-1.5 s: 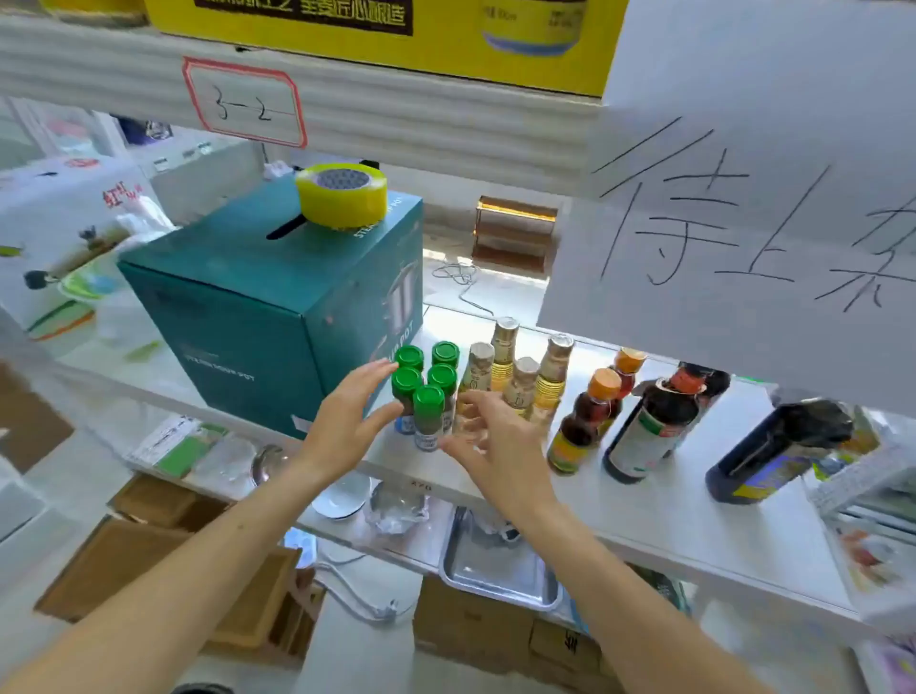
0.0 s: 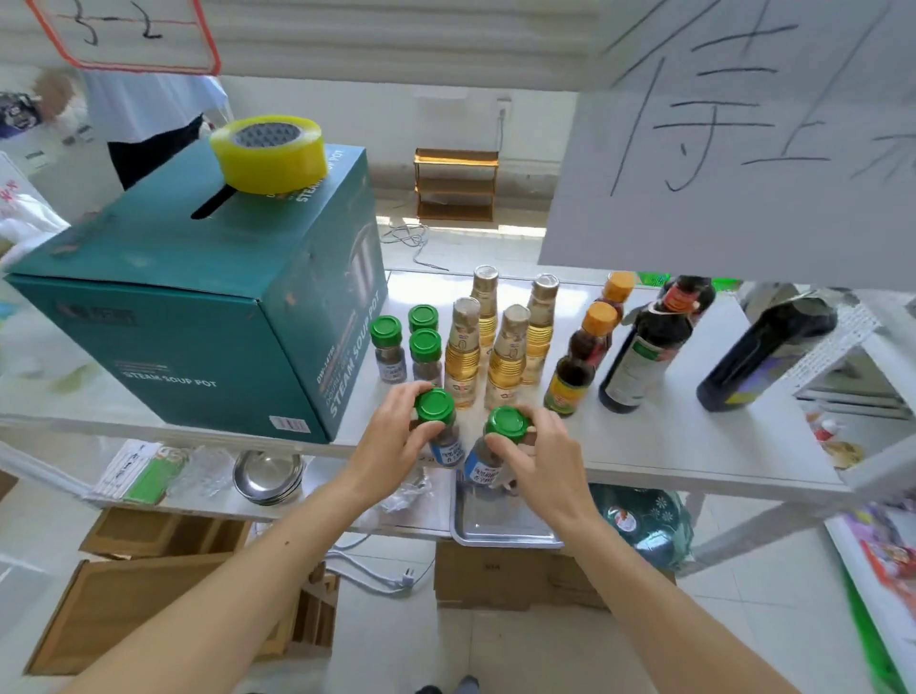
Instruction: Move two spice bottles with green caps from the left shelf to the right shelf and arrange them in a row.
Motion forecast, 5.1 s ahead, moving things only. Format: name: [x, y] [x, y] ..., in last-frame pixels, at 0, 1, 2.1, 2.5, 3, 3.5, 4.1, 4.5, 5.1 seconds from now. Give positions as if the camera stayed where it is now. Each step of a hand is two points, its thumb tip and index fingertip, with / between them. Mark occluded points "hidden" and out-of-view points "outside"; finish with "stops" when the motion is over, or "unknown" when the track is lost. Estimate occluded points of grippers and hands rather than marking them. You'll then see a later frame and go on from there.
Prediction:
green-capped spice bottle: [439, 426] outside outside outside outside outside outside outside outside
green-capped spice bottle: [495, 445] outside outside outside outside outside outside outside outside
left hand: [437, 418]/[435, 385] outside outside outside outside outside outside outside outside
right hand: [488, 435]/[508, 410] outside outside outside outside outside outside outside outside

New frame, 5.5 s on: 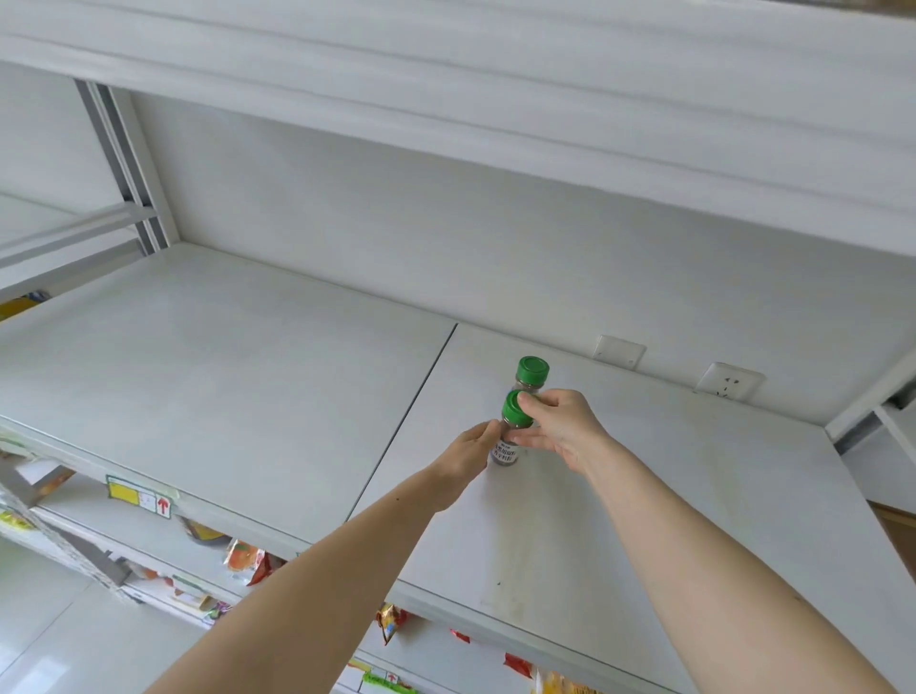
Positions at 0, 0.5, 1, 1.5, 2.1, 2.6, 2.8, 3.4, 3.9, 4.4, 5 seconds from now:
left hand: [498, 424]/[520, 431] [502, 423]/[517, 423] [491, 419]/[498, 422] [408, 506]/[406, 495] outside unknown
right hand: [518, 400]/[514, 407] [522, 391]/[518, 400] [549, 384]/[551, 402] [475, 506]/[473, 512] outside unknown

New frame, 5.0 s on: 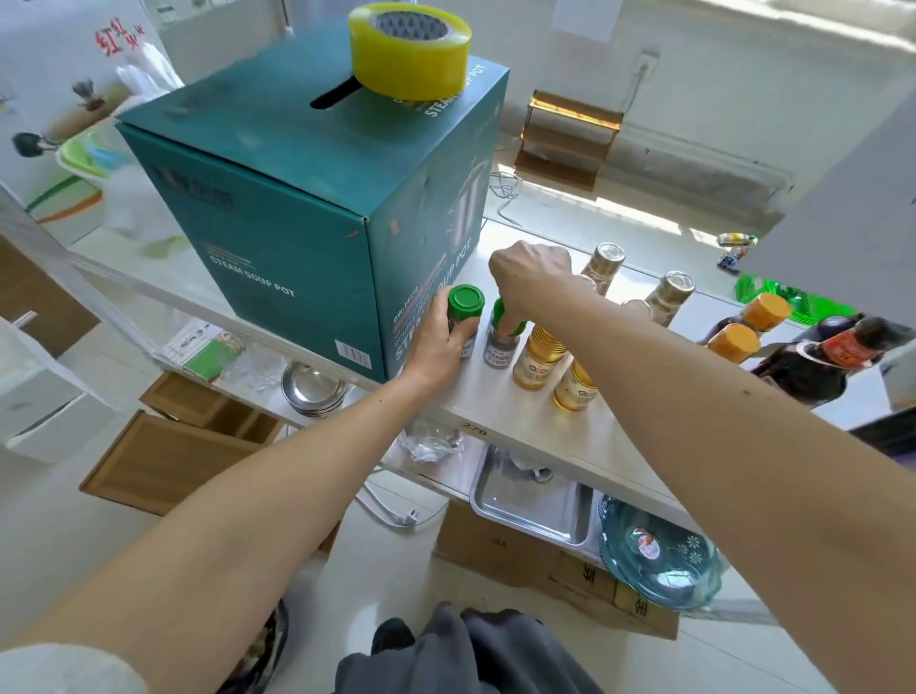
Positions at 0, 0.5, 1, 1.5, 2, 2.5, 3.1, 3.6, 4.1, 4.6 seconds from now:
green-capped spice bottle: [464, 321] [452, 352] [584, 440] outside outside outside outside outside outside outside
green-capped spice bottle: [504, 333] [503, 339] [662, 434] outside outside outside hidden outside outside outside
left hand: [477, 320]/[465, 298] [467, 346]/[456, 323] [601, 437]/[605, 402] outside outside outside outside outside outside outside
right hand: [505, 319]/[506, 287] [505, 335]/[514, 296] [694, 441]/[731, 415] outside outside unknown

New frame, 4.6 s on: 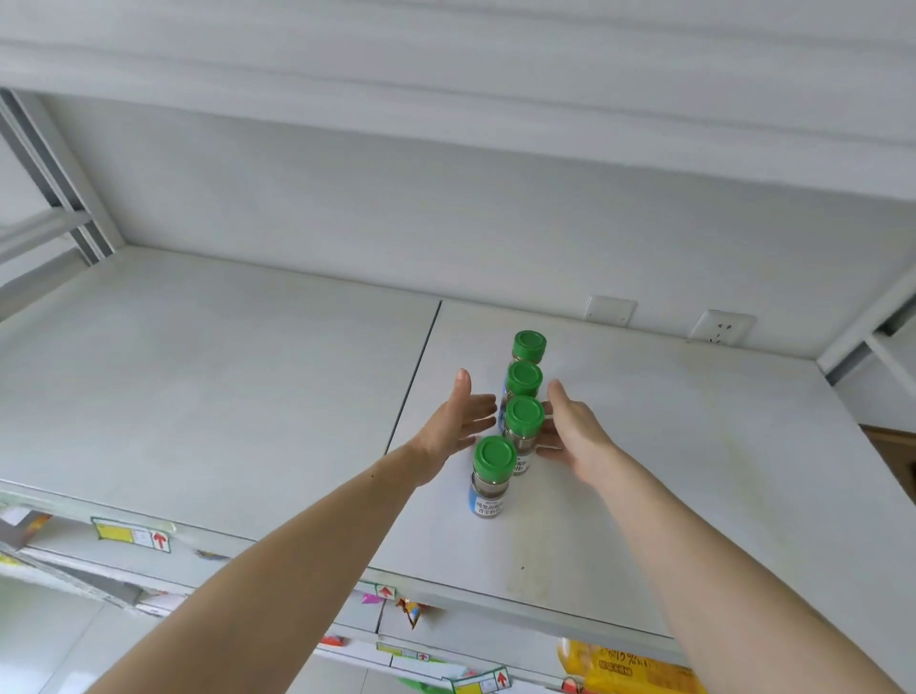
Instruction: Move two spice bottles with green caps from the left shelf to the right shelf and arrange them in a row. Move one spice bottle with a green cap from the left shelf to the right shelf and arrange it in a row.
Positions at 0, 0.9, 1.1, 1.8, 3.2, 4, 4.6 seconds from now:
green-capped spice bottle: [491, 477] [491, 477] [491, 477] [490, 476] [517, 471] hidden hidden
left hand: [462, 371]/[496, 402] [467, 398]/[509, 438] [466, 393]/[505, 430] [444, 437]/[475, 466] [470, 506]/[470, 502] outside unknown
right hand: [552, 383]/[525, 412] [555, 413]/[523, 448] [552, 408]/[520, 441] [532, 443]/[509, 488] [536, 499]/[522, 533] outside unknown

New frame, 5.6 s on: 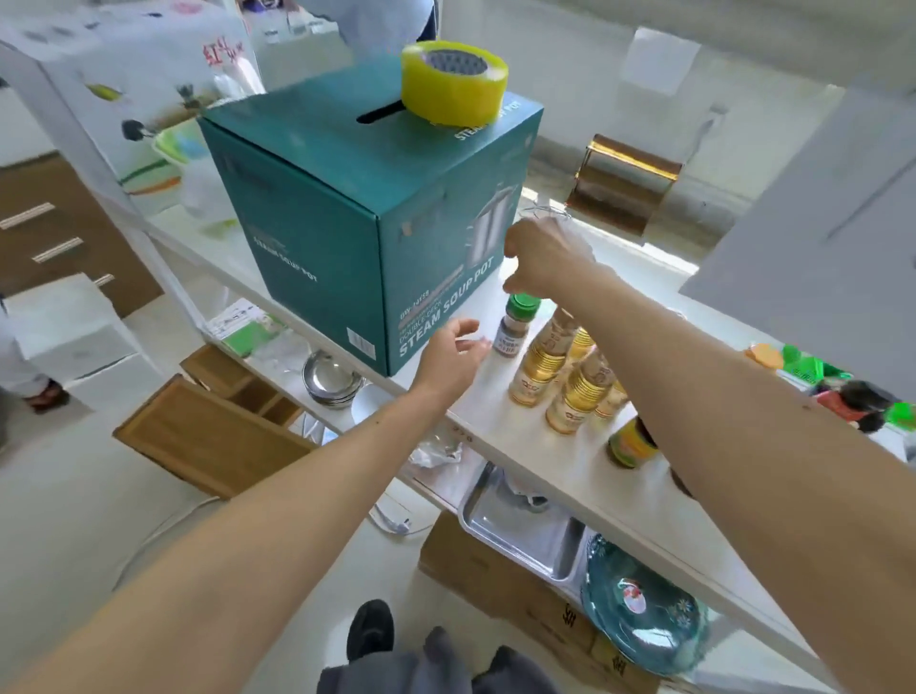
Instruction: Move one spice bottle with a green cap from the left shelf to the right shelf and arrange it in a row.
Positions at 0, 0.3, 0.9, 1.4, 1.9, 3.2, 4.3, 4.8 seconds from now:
green-capped spice bottle: [515, 323] [511, 323] [479, 315] [539, 411] outside hidden hidden hidden
left hand: [485, 337]/[478, 322] [473, 333]/[467, 319] [481, 347]/[478, 321] [534, 460]/[530, 421] outside unknown
right hand: [509, 281]/[514, 250] [508, 301]/[515, 276] [493, 277]/[501, 280] [543, 374]/[563, 369] outside unknown

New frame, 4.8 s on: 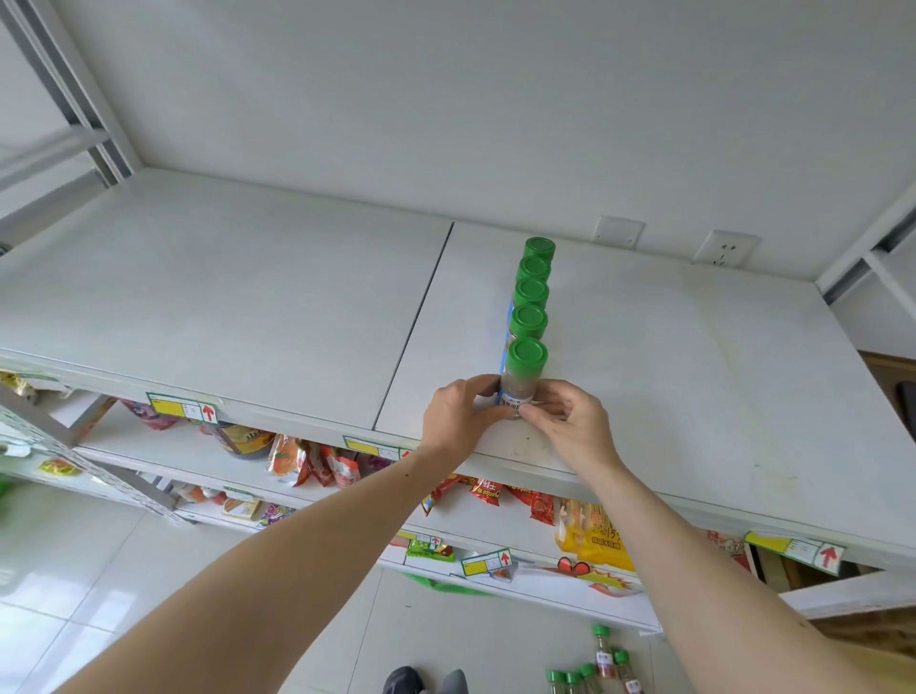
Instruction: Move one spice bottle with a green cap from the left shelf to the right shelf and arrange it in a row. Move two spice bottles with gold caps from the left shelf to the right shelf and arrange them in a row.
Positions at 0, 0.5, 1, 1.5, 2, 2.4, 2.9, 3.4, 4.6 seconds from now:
left hand: [520, 407]/[508, 383] [523, 395]/[507, 385] [488, 422]/[470, 383] [394, 637]/[370, 602] outside unknown
right hand: [519, 410]/[523, 389] [521, 402]/[525, 387] [526, 420]/[537, 405] [442, 585]/[434, 565] outside unknown

